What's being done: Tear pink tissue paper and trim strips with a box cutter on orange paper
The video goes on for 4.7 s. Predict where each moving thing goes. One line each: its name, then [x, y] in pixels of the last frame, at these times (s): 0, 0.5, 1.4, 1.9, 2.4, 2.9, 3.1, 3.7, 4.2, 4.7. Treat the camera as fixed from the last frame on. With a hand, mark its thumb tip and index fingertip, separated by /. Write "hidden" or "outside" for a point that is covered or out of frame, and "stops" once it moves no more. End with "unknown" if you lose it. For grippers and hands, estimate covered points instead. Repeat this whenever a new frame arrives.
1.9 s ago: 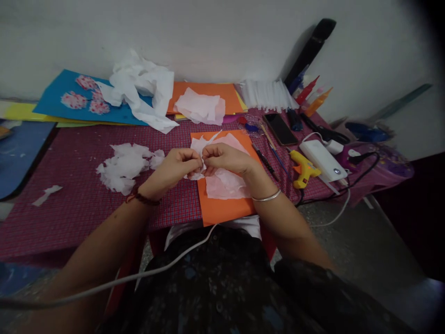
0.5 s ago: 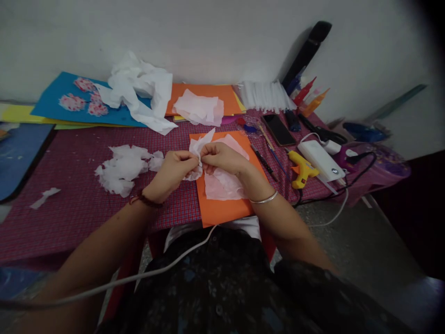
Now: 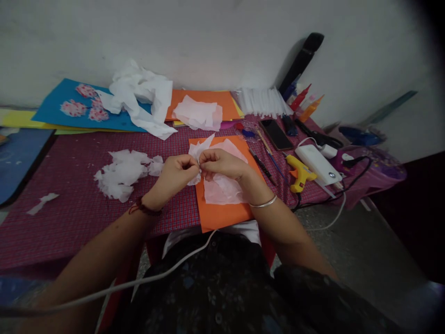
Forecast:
pale pink tissue paper sheet: [197, 161] [197, 160] [197, 160] [190, 173] [200, 182] [188, 156] [192, 161] [194, 170] stops
left hand: [197, 171]/[196, 175] [195, 171]/[197, 174] [194, 169]/[194, 171] [161, 143]/[157, 148] [198, 167]/[201, 158] [141, 137]/[133, 115] [177, 148]/[176, 147] [197, 157]/[197, 159] [193, 158]/[192, 160] [196, 160]/[196, 162]
right hand: [201, 170]/[201, 168] [203, 170]/[201, 167] [202, 166]/[202, 164] [204, 149]/[207, 145] [197, 154]/[199, 145] [201, 148]/[208, 147] [200, 150]/[207, 149] [197, 153]/[189, 152] [195, 156]/[186, 153] [197, 153]/[194, 155]

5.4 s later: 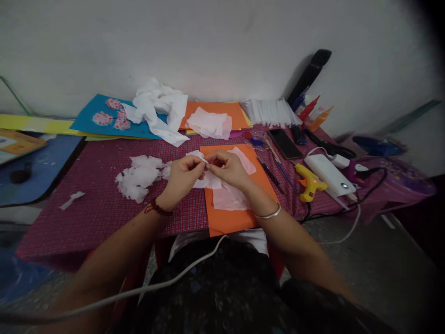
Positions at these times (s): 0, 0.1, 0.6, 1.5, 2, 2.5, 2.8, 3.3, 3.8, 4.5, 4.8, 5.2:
right hand: [204, 165]/[203, 164] [204, 165]/[202, 166] [207, 160]/[209, 162] [208, 161]/[211, 163] [207, 160]/[209, 163] [207, 162]/[208, 165] [208, 160]/[207, 161] [209, 163]/[212, 164] stops

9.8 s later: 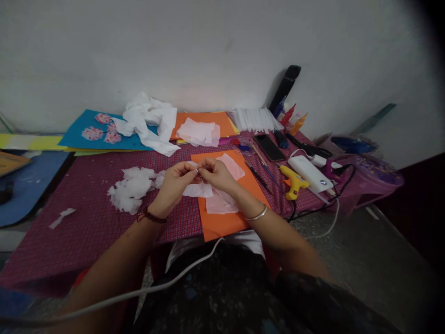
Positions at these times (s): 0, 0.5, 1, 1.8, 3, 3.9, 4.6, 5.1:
left hand: [200, 173]/[197, 173] [200, 171]/[197, 173] [200, 172]/[199, 174] [197, 172]/[196, 175] [195, 175]/[195, 178] [196, 174]/[195, 178] [195, 173]/[195, 175] [187, 164]/[185, 157]

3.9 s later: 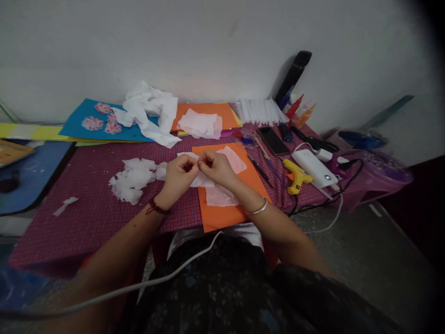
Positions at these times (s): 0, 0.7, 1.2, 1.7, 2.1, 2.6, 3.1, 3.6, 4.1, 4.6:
pale pink tissue paper sheet: [197, 175] [196, 174] [195, 169] [206, 156] [198, 166] [196, 178] [193, 153] [183, 167] [177, 170] [188, 175]
left hand: [197, 166]/[196, 170] [195, 165]/[196, 167] [187, 155]/[185, 148] [185, 145]/[190, 153] [188, 153]/[187, 152] [189, 173]/[184, 170] [183, 143]/[190, 148] [171, 152]/[172, 155] [166, 155]/[168, 158] [190, 157]/[187, 163]
right hand: [199, 163]/[201, 165] [203, 161]/[202, 158] [202, 159]/[203, 159] [220, 150]/[215, 141] [218, 141]/[210, 141] [198, 163]/[206, 162] [207, 149]/[209, 147] [198, 171]/[199, 165] [201, 164]/[205, 163] [195, 159]/[206, 168]

